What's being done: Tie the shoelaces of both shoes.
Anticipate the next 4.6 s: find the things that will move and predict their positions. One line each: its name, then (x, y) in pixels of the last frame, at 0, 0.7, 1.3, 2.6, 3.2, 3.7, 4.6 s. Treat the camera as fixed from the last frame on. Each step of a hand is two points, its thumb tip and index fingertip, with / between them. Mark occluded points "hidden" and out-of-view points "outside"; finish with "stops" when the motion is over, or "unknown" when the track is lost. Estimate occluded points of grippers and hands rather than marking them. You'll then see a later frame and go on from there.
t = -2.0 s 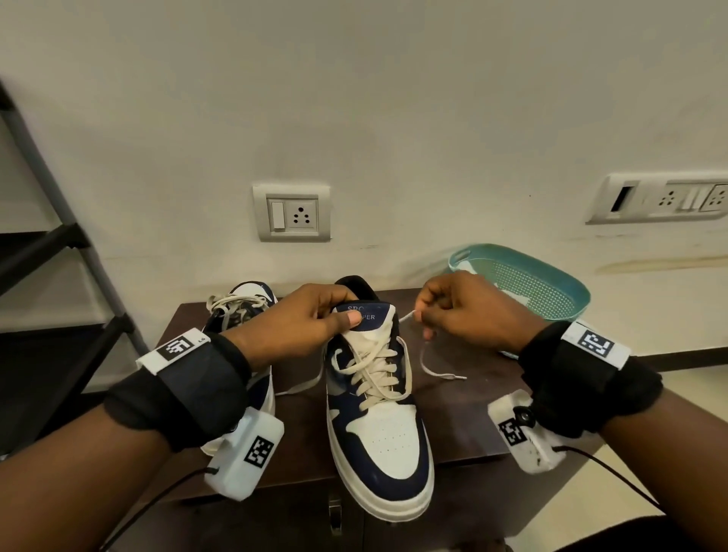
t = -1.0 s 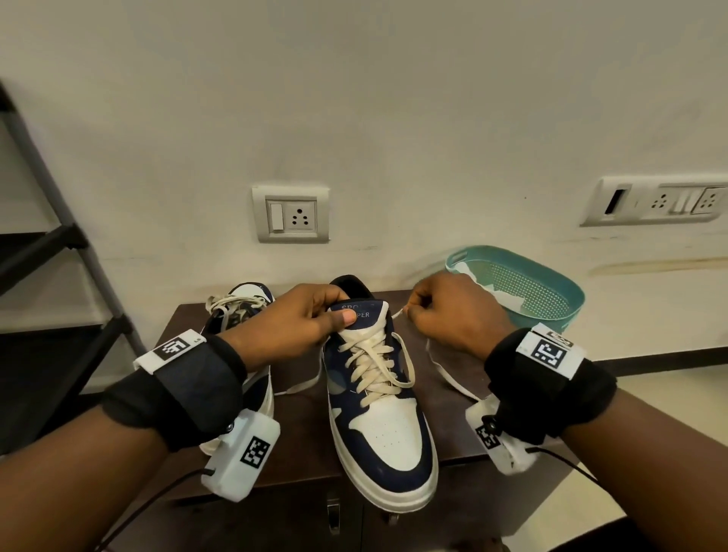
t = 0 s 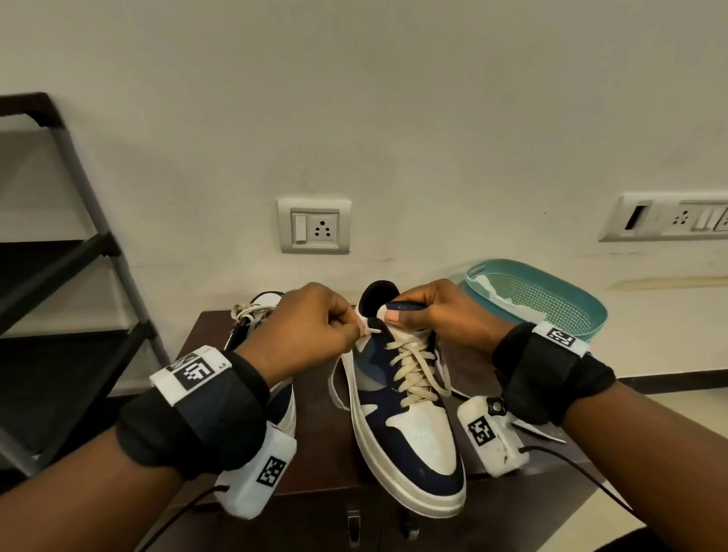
navy and white sneaker with laces: (404, 402) (406, 400) (410, 407) (404, 411) (406, 412) stops
left hand: (359, 327)/(365, 334) (307, 278)/(311, 252) (376, 334)/(364, 336) (424, 331)/(416, 330) (373, 347)/(365, 352) (422, 311)/(418, 307) (393, 306)/(394, 330)
right hand: (386, 316)/(383, 319) (397, 312)/(396, 320) (402, 317)/(400, 324) (448, 334)/(455, 343) (452, 337)/(450, 338) (397, 352)/(392, 368) (485, 458)/(490, 472)

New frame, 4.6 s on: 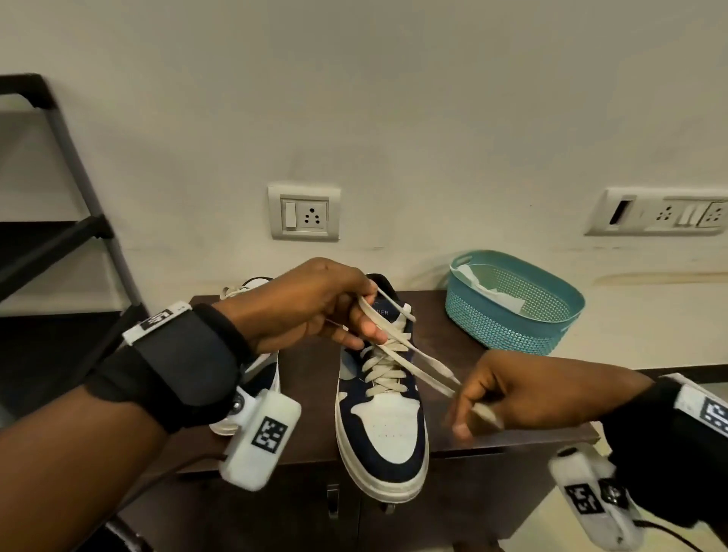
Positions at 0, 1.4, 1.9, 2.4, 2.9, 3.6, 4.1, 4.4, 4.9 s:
left hand: (371, 286)/(370, 309) (383, 332)/(393, 327) (388, 314)/(386, 316) (391, 318)/(385, 317) (353, 328)/(344, 331) (368, 325)/(364, 329) (365, 324)/(356, 339) (386, 321)/(392, 324) (380, 312)/(388, 307)
right hand: (453, 429)/(457, 442) (409, 308)/(409, 312) (389, 350)/(399, 339) (415, 322)/(438, 335) (445, 344)/(473, 371) (412, 330)/(419, 338) (417, 349)/(422, 361) (412, 355)/(416, 367) (415, 354)/(418, 368)

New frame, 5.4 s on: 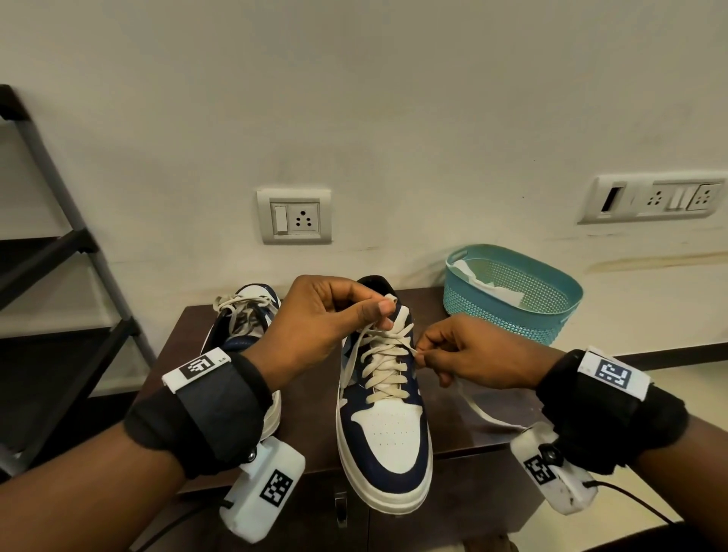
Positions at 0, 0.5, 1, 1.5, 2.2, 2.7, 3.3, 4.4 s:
left hand: (384, 305)/(388, 308) (384, 330)/(390, 328) (381, 329)/(388, 326) (378, 314)/(392, 301) (381, 317)/(377, 306) (388, 324)/(383, 314) (375, 311)/(364, 301) (329, 316)/(317, 322)
right hand: (416, 355)/(420, 368) (428, 340)/(431, 358) (435, 285)/(413, 289) (412, 307)/(394, 293) (396, 321)/(383, 306) (392, 301)/(393, 300) (385, 317)/(375, 300) (437, 328)/(435, 331)

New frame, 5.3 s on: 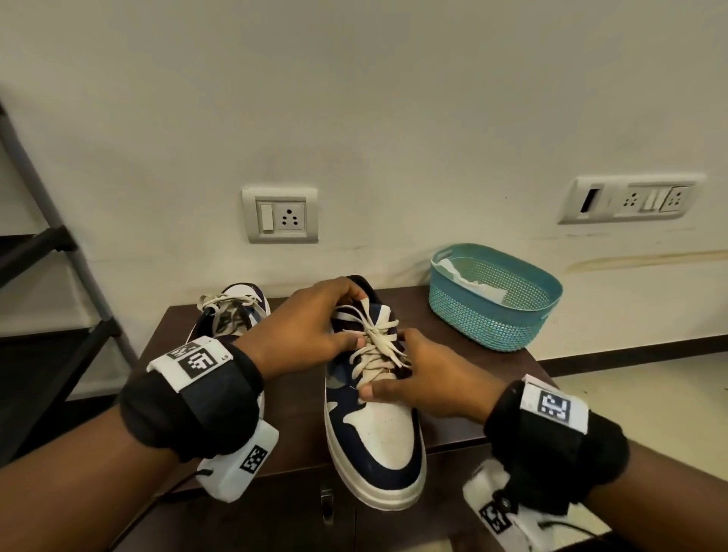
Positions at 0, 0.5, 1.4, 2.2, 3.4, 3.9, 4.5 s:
navy and white sneaker with laces: (373, 393) (374, 380) (381, 365) (379, 319) stops
navy and white sneaker with laces: (230, 328) (230, 328) (230, 328) (230, 328) (183, 410) (195, 438) (216, 434)
left hand: (366, 339)/(369, 299) (357, 311)/(358, 274) (386, 341)/(372, 332) (336, 286)/(331, 272) (136, 361)/(148, 333) (180, 306)/(188, 308) (207, 339)/(196, 362)
right hand: (358, 395)/(385, 341) (427, 359)/(433, 322) (386, 333)/(385, 334) (418, 270)/(401, 232) (223, 319)/(204, 298) (242, 453)/(263, 406) (242, 453)/(267, 401)

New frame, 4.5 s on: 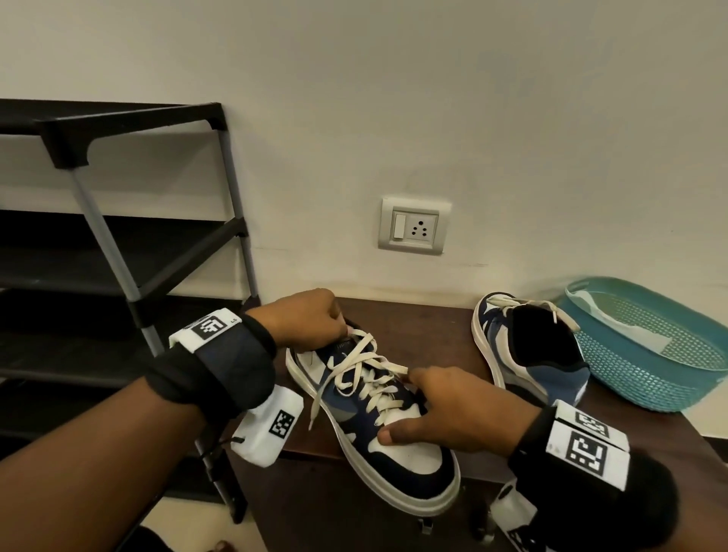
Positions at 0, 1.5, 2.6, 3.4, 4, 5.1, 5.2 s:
navy and white sneaker with laces: (373, 412) (354, 398) (363, 397) (365, 396) (355, 402) stops
left hand: (347, 327)/(335, 345) (362, 323)/(358, 325) (355, 308)/(366, 318) (351, 304)/(358, 324) (356, 308)/(360, 326) (358, 313)/(360, 325) (359, 315)/(362, 325)
right hand: (374, 436)/(391, 396) (359, 295)/(351, 295) (386, 385)/(388, 373) (369, 330)/(369, 326) (453, 280)/(449, 260) (397, 330)/(403, 349) (396, 342)/(401, 354)

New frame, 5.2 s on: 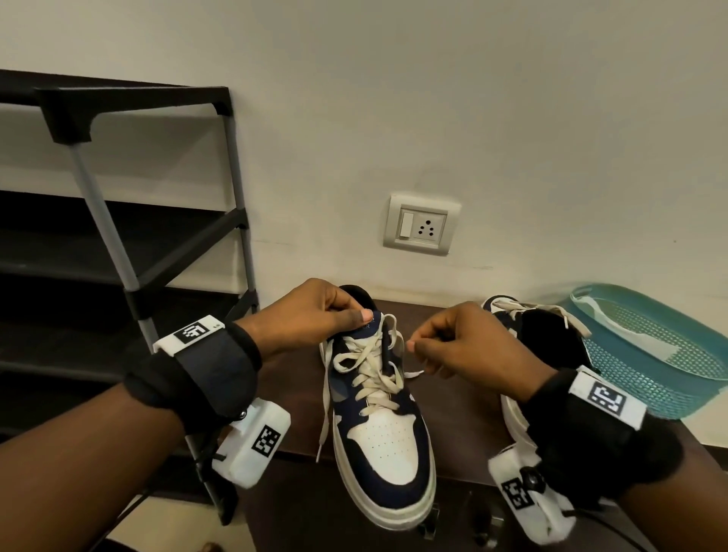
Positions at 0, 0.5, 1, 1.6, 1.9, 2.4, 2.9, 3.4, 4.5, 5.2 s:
left hand: (368, 313)/(370, 324) (369, 320)/(365, 333) (367, 322)/(367, 333) (385, 350)/(369, 332) (383, 339)/(369, 333) (376, 328)/(366, 332) (373, 358)/(374, 331) (360, 320)/(366, 317) stops
right hand: (406, 343)/(411, 355) (385, 333)/(401, 346) (381, 388)/(397, 373) (406, 317)/(401, 319) (391, 389)/(387, 382) (375, 374)/(379, 372) (384, 345)/(383, 356) (375, 325)/(377, 327) (366, 317)/(354, 307) (355, 364)/(375, 377)

